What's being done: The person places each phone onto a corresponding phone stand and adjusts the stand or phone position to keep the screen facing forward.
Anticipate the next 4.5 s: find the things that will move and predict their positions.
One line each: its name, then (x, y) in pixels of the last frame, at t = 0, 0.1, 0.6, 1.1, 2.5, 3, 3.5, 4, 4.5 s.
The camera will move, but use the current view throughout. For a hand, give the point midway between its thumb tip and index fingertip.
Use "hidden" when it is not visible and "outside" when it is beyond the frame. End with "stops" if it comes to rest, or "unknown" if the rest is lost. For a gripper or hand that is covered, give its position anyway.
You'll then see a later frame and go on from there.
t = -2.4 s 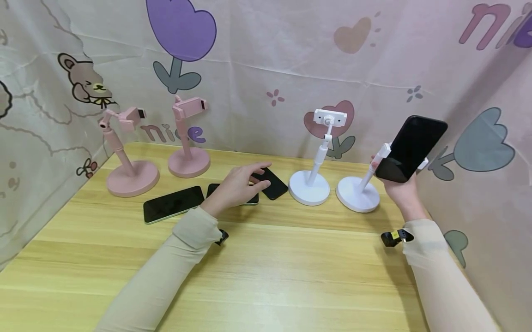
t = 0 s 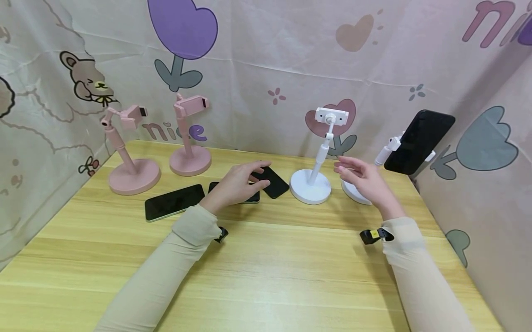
white phone stand: (320, 161) (320, 161) (319, 161) (319, 162) (313, 183) (308, 185) (300, 189) (294, 195) (287, 198)
right hand: (334, 164) (329, 160) (319, 148) (318, 150) (312, 174) (304, 179) (298, 184) (292, 186) (281, 187)

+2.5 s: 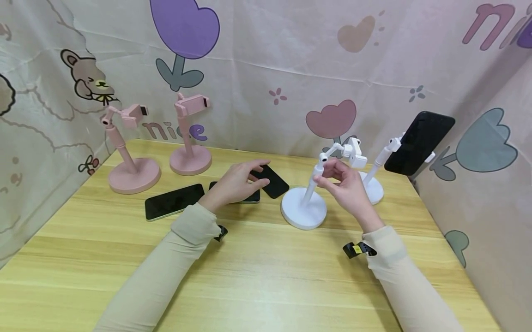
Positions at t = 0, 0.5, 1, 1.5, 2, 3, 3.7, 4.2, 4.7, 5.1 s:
white phone stand: (313, 183) (309, 185) (301, 189) (295, 195) (288, 197) (278, 199) stops
left hand: (264, 171) (263, 170) (262, 168) (260, 163) (250, 153) (252, 156) (252, 156) (255, 156) (255, 157) (259, 170)
right hand: (313, 174) (305, 180) (298, 184) (293, 186) (281, 186) (271, 185) (285, 184) (281, 173) (266, 191) (263, 194)

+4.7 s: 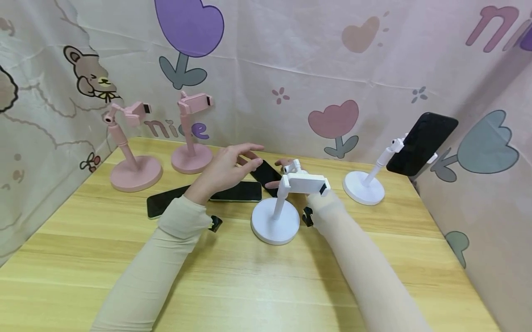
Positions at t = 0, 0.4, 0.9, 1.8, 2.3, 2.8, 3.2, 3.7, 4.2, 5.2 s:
black smartphone: (267, 176) (270, 177) (270, 175) (280, 180) (292, 186) (308, 199) (313, 201) (317, 204) (322, 210) (325, 212)
left hand: (258, 156) (262, 169) (265, 182) (266, 185) stops
right hand: (268, 190) (265, 193) (267, 186) (282, 174) (283, 189) (300, 193) (302, 197) (313, 207) (316, 210) (309, 208)

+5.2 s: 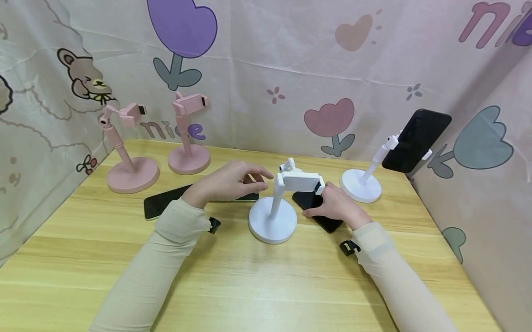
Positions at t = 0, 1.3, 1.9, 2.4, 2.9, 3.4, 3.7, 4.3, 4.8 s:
black smartphone: (320, 210) (323, 204) (324, 193) (323, 192) (328, 184) (336, 177) (341, 172) (353, 169) (362, 167)
left hand: (265, 185) (270, 185) (268, 183) (269, 189) (278, 194) (279, 187) stops
right hand: (305, 206) (310, 186) (319, 179) (315, 179) (323, 171) (333, 165) (337, 161) (350, 157) (363, 152)

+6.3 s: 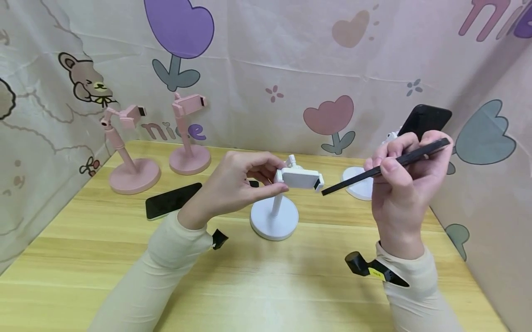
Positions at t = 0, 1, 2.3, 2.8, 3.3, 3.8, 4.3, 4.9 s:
black smartphone: (386, 167) (347, 148) (340, 153) (337, 154) (331, 153) (326, 154) (322, 156) (317, 163)
right hand: (396, 151) (358, 132) (343, 137) (338, 139) (329, 138) (321, 138) (314, 143) (307, 152)

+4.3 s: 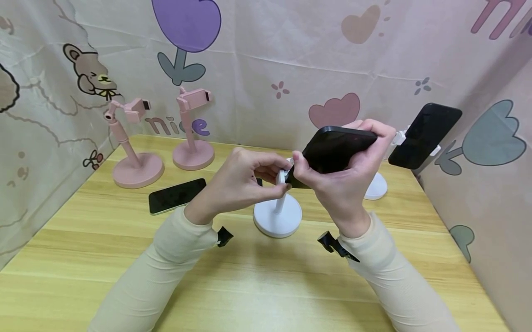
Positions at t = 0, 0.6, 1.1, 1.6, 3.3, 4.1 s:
black smartphone: (332, 154) (326, 161) (323, 166) (320, 171) (313, 174) (313, 172)
right hand: (324, 140) (316, 150) (311, 156) (307, 164) (288, 185) (277, 192)

